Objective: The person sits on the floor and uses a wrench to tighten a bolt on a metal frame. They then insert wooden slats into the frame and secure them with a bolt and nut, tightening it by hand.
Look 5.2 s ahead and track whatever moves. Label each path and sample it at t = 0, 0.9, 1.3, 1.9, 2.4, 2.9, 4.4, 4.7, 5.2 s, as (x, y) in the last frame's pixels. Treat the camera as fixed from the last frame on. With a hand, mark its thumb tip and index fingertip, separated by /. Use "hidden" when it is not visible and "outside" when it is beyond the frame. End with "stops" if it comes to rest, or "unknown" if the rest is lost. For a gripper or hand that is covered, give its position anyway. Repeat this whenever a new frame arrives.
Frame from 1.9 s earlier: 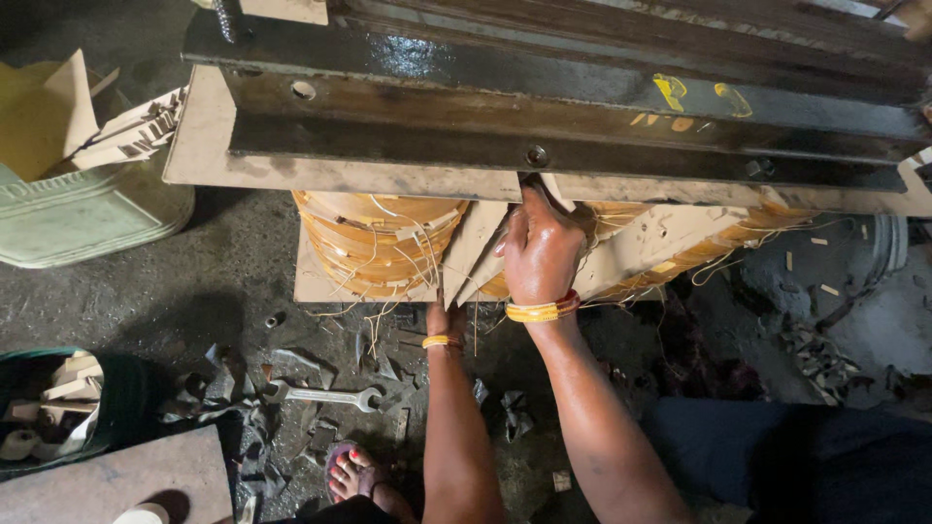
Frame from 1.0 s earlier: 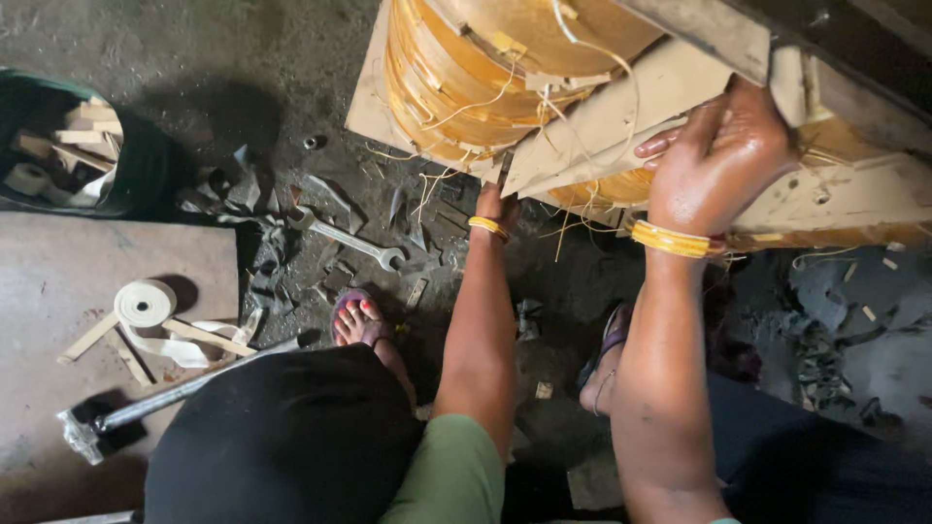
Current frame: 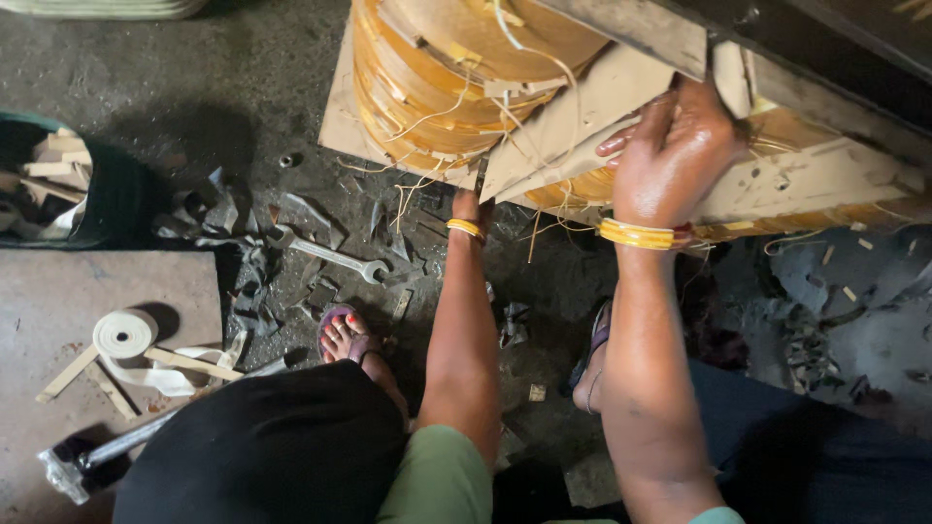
small metal hex nut: (288, 160) (288, 160) (288, 160) (288, 160) (288, 160) (288, 160) hidden hidden outside
left hand: (477, 157)/(487, 154) (477, 149)/(484, 146) (479, 151)/(486, 143) (467, 157)/(479, 139) (478, 146)/(481, 137) (470, 144)/(478, 136) (444, 164)/(465, 165) (477, 159)/(488, 168) (480, 138)/(471, 153)
right hand: (666, 86)/(643, 83) (663, 91)/(639, 106) (661, 91)/(637, 91) (658, 88)/(642, 77) (663, 88)/(638, 82) (661, 89)/(640, 86) (283, 171)/(271, 159) (315, 252)/(305, 225) outside

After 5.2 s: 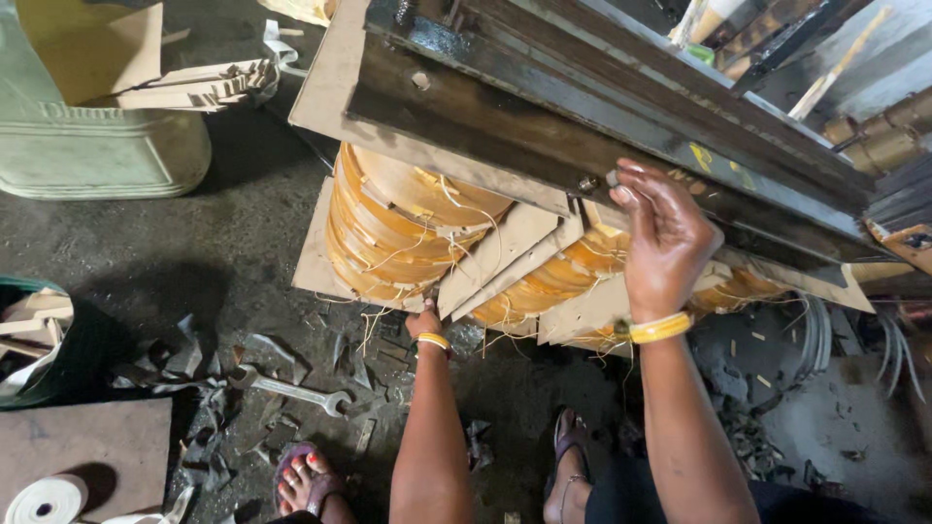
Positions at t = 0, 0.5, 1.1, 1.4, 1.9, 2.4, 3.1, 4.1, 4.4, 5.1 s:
small metal hex nut: (613, 179) (593, 182) (600, 172) (605, 170) (603, 175) (600, 177) (600, 181) (603, 177) (599, 178) (597, 183)
right hand: (632, 185)/(630, 169) (610, 189)/(595, 162) (587, 179)/(602, 169) (586, 179)/(604, 169) (614, 186)/(601, 166) (606, 187)/(602, 167) (605, 172)/(610, 168) (601, 189)/(609, 176) (600, 185)/(604, 178) (594, 182)/(596, 165)

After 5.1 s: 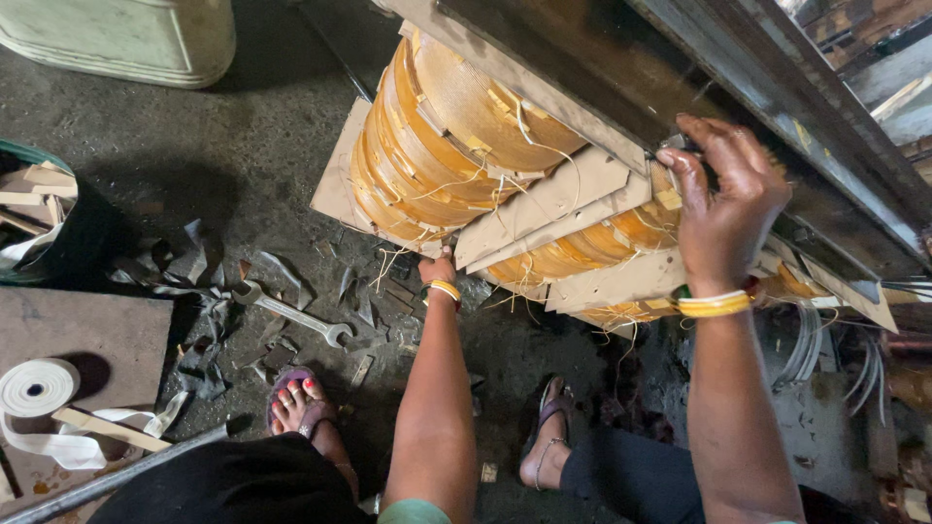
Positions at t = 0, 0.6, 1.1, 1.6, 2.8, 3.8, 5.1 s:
left hand: (448, 228)/(434, 245) (448, 229)/(436, 242) (449, 229)/(438, 241) (449, 230)/(438, 243) (449, 228)/(435, 242) (448, 232)/(437, 240) (449, 232)/(447, 230)
right hand: (678, 141)/(686, 121) (668, 127)/(697, 148) (675, 130)/(701, 152) (670, 121)/(694, 151) (678, 128)/(694, 152) (662, 145)/(693, 150) (626, 146)/(666, 188)

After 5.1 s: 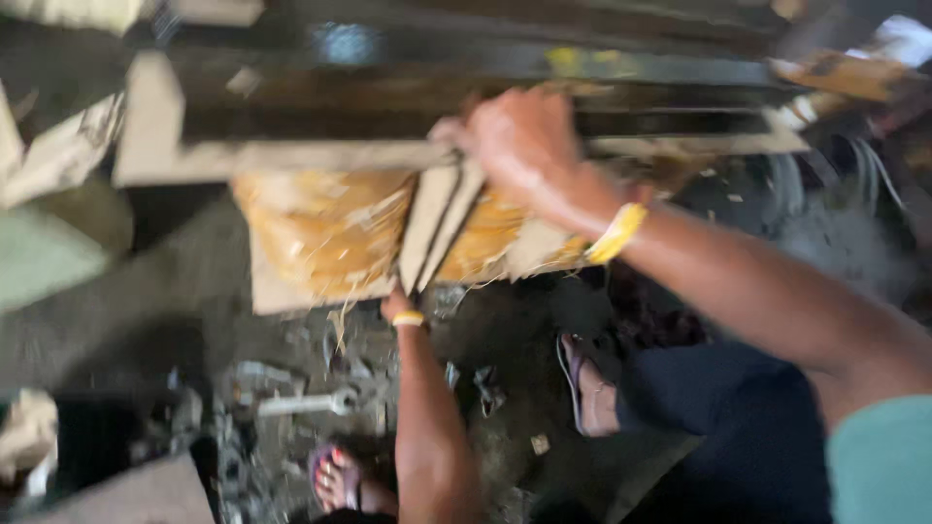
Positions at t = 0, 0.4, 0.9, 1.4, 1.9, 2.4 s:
left hand: (386, 263)/(387, 260) (468, 266)/(475, 269) (751, 8)/(725, 32) outside/(666, 13) outside/(656, 30) (708, 23)/(662, 35)
right hand: (439, 139)/(500, 151) outside (735, 76)/(722, 61) (689, 124)/(668, 81) (695, 146)/(678, 138) (726, 89)/(709, 89)

